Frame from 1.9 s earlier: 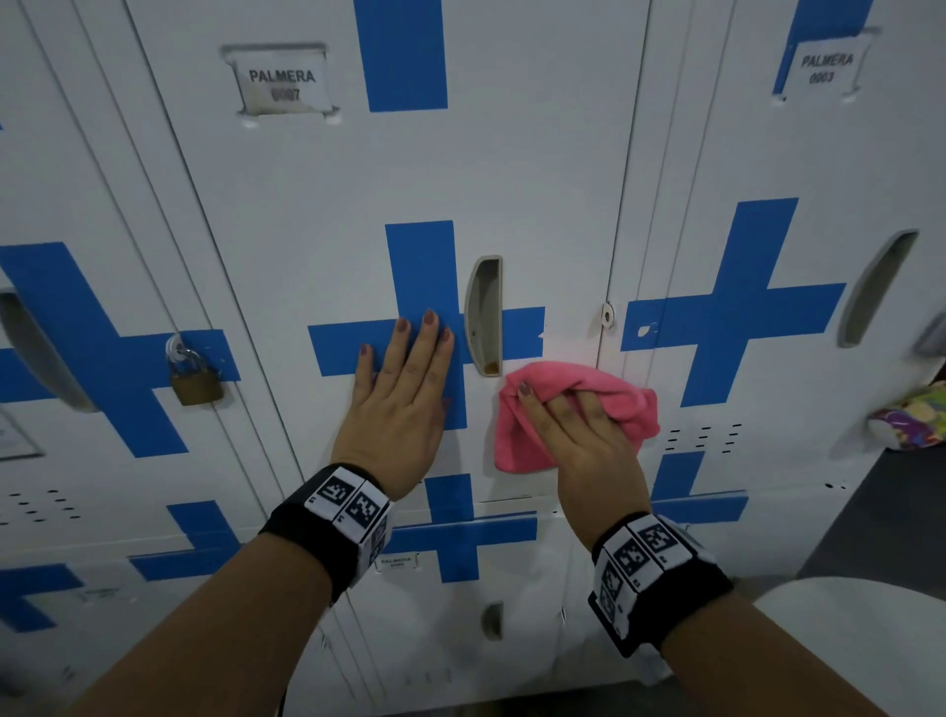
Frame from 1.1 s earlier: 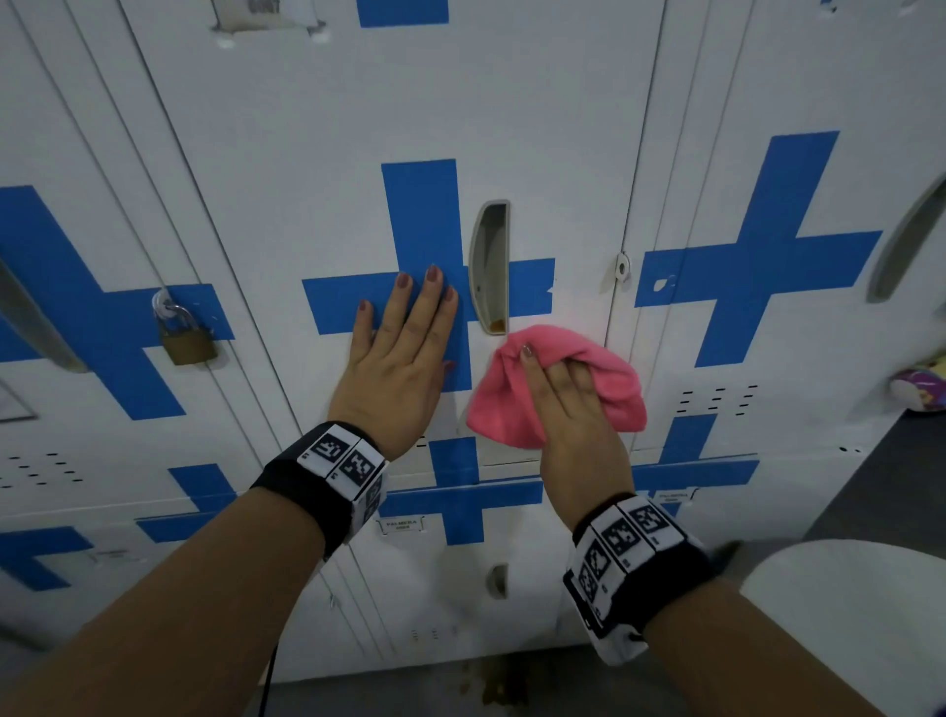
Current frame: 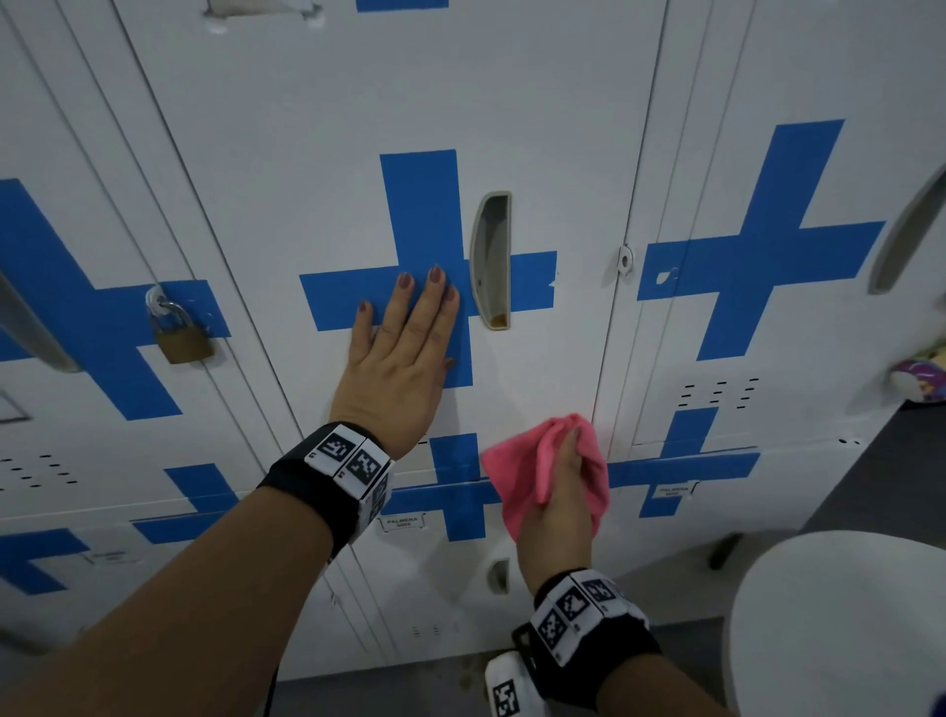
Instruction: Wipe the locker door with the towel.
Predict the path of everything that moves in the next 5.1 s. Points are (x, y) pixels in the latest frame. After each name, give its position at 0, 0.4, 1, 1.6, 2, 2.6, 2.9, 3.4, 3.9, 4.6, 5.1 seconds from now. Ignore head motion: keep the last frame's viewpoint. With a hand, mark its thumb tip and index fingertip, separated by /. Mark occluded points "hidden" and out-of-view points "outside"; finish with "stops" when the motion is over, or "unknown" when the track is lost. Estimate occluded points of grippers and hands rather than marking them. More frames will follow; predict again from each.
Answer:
pink towel: (544, 470) (491, 478) (516, 485) (433, 506) (624, 305) (598, 337) (535, 265) (549, 278) (556, 307) (559, 328) (559, 329)
left hand: (443, 352)/(441, 283) (445, 353)/(443, 285) (445, 352)/(443, 285) (446, 355)/(448, 286) (444, 355)/(447, 285) (444, 355)/(447, 285) (448, 354)/(451, 285) (437, 359)/(448, 287) (426, 360)/(448, 284) stops
right hand: (567, 436)/(571, 463) (505, 441)/(512, 453) (542, 450)/(546, 477) (442, 491)/(453, 461) (504, 353)/(557, 270) (541, 363)/(540, 293) (475, 292)/(523, 200) (459, 316)/(494, 211) (494, 368)/(487, 259) (519, 381)/(505, 308) (515, 374)/(491, 298)

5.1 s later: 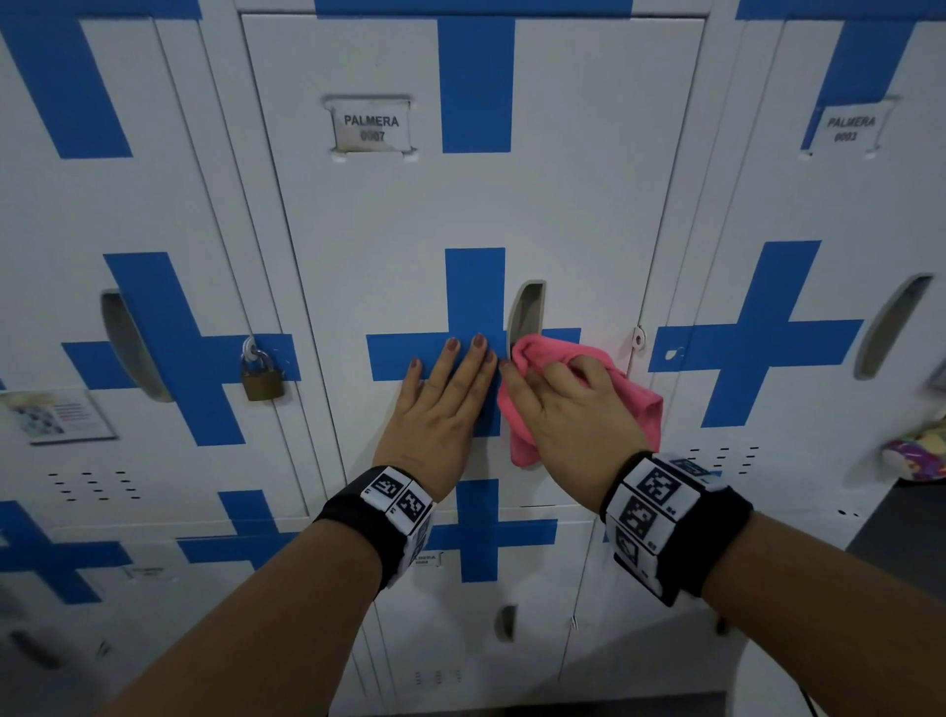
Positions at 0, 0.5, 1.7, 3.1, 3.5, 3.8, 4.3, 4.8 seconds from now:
pink towel: (579, 393) (579, 392) (551, 400) (523, 413) (524, 416) (524, 427) (545, 444) (473, 381)
left hand: (460, 415)/(487, 351) (459, 412)/(487, 349) (462, 412)/(486, 348) (478, 416)/(488, 351) (471, 414)/(487, 350) (467, 414)/(484, 349) (527, 417)/(509, 380) (452, 360)/(478, 312)
right hand: (540, 429)/(522, 362) (549, 416)/(520, 376) (531, 411)/(517, 333) (506, 455)/(498, 356) (512, 457)/(502, 359) (523, 407)/(511, 360) (544, 390)/(542, 348) (549, 360)/(544, 350)

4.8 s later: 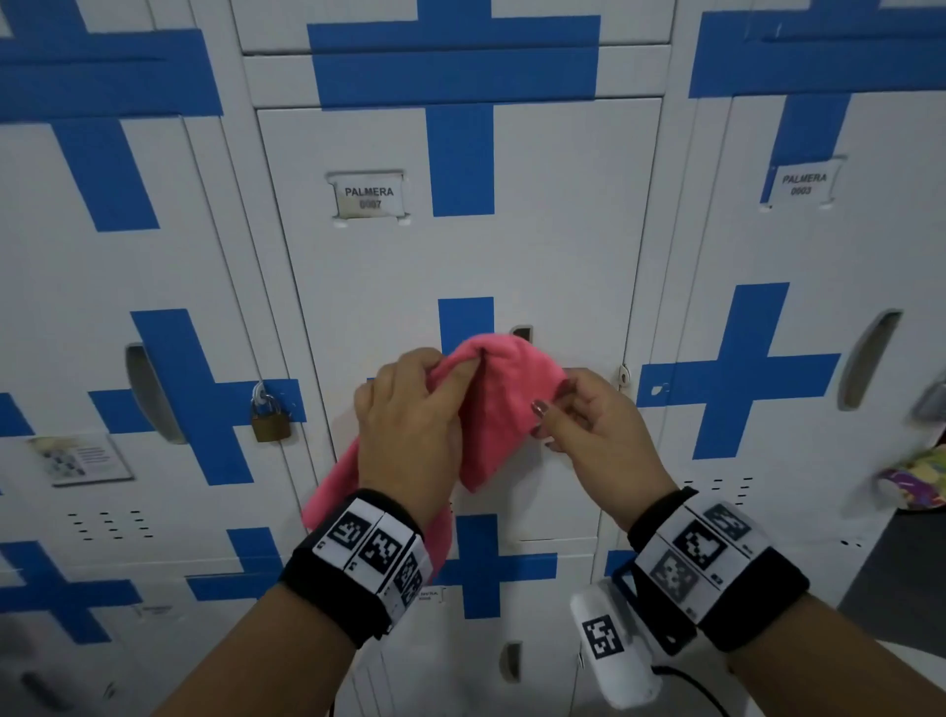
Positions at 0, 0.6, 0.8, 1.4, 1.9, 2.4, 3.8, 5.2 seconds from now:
pink towel: (466, 421) (499, 374) (500, 378) (492, 448) (466, 460) (475, 405) (507, 406) (504, 448)
left hand: (446, 401)/(470, 356) (500, 377)/(494, 307) (512, 375)/(519, 313) (496, 438)/(536, 401) (464, 455)/(512, 421) (460, 400)/(479, 336) (511, 393)/(521, 334) (512, 428)/(517, 413)
right hand: (536, 400)/(530, 391) (585, 358)/(573, 280) (572, 355)/(574, 281) (586, 369)/(577, 282) (592, 370)/(577, 284) (591, 371)/(577, 284) stops

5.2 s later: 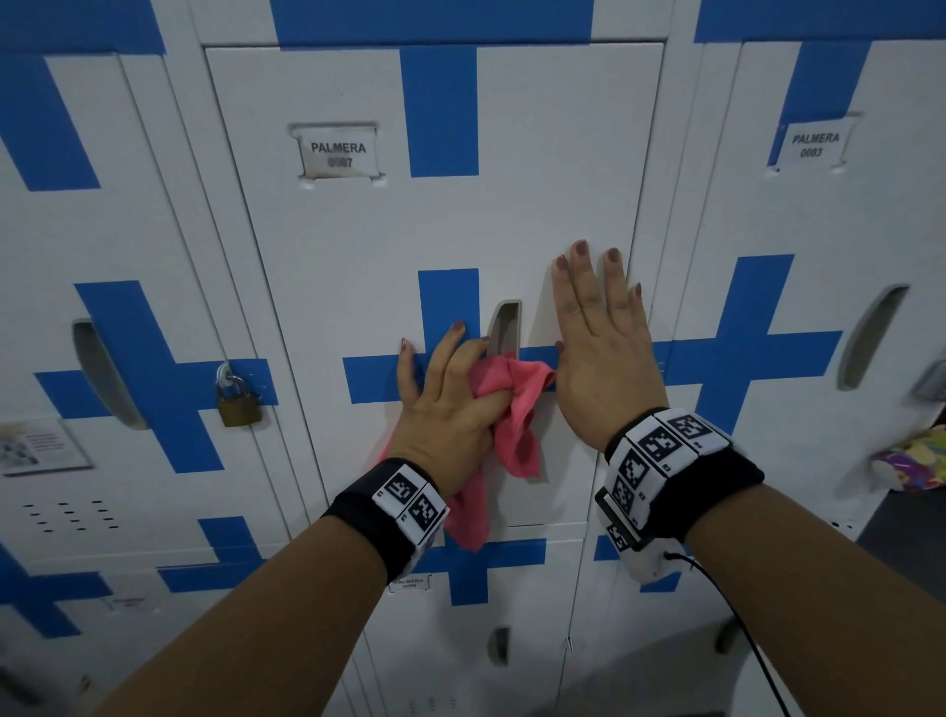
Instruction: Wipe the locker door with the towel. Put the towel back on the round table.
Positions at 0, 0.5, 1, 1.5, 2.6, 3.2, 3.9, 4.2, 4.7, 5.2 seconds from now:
pink towel: (491, 432) (495, 428) (498, 435) (489, 433) (500, 438) (496, 490) (504, 478) (494, 508) (570, 620) outside
left hand: (499, 411)/(505, 395) (493, 404)/(504, 384) (492, 405)/(501, 389) (475, 380)/(485, 387) (496, 415)/(507, 389) (494, 414)/(483, 406) (481, 334)/(485, 308) (497, 358)/(455, 312) (492, 554)/(496, 538) (612, 572)/(605, 586)
right hand: (576, 354)/(568, 258) (578, 353)/(568, 258) (577, 356)/(566, 261) (579, 355)/(567, 262) (576, 355)/(565, 262) (572, 352)/(566, 265) (487, 467)/(496, 408) (498, 463)/(489, 451) (591, 501)/(589, 511) outside

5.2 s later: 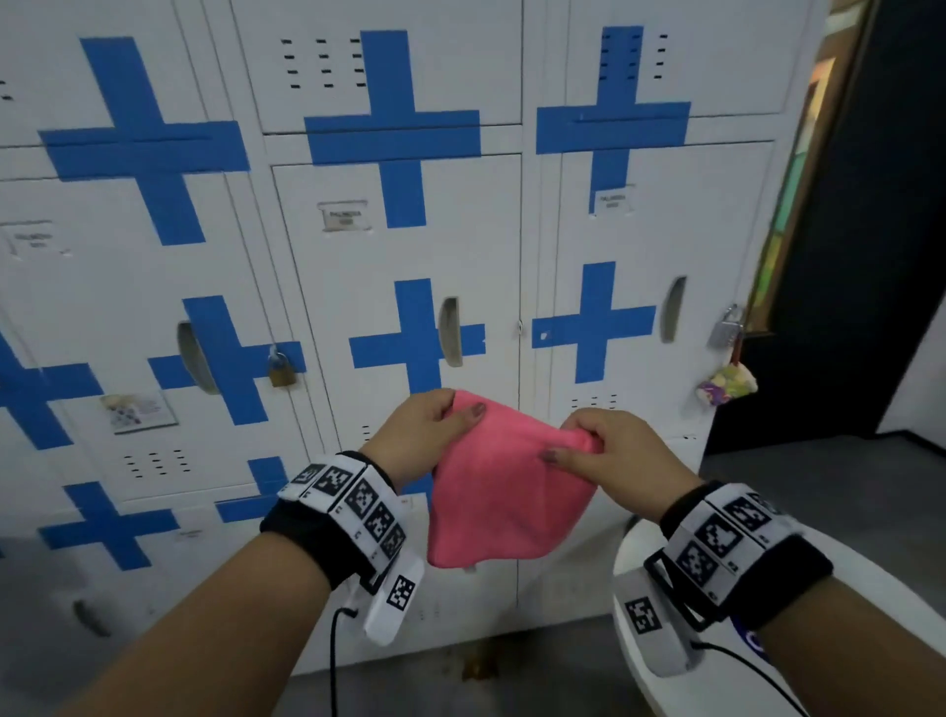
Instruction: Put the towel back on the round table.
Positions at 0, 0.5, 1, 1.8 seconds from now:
pink towel: (503, 482) (661, 562) (741, 637) (739, 656)
left hand: (483, 398)/(486, 414) (621, 468)/(614, 464) (688, 569)/(708, 568) (655, 561)/(660, 546)
right hand: (541, 451)/(564, 457) (711, 529)/(722, 541) (786, 618)/(788, 619) (786, 623)/(783, 605)

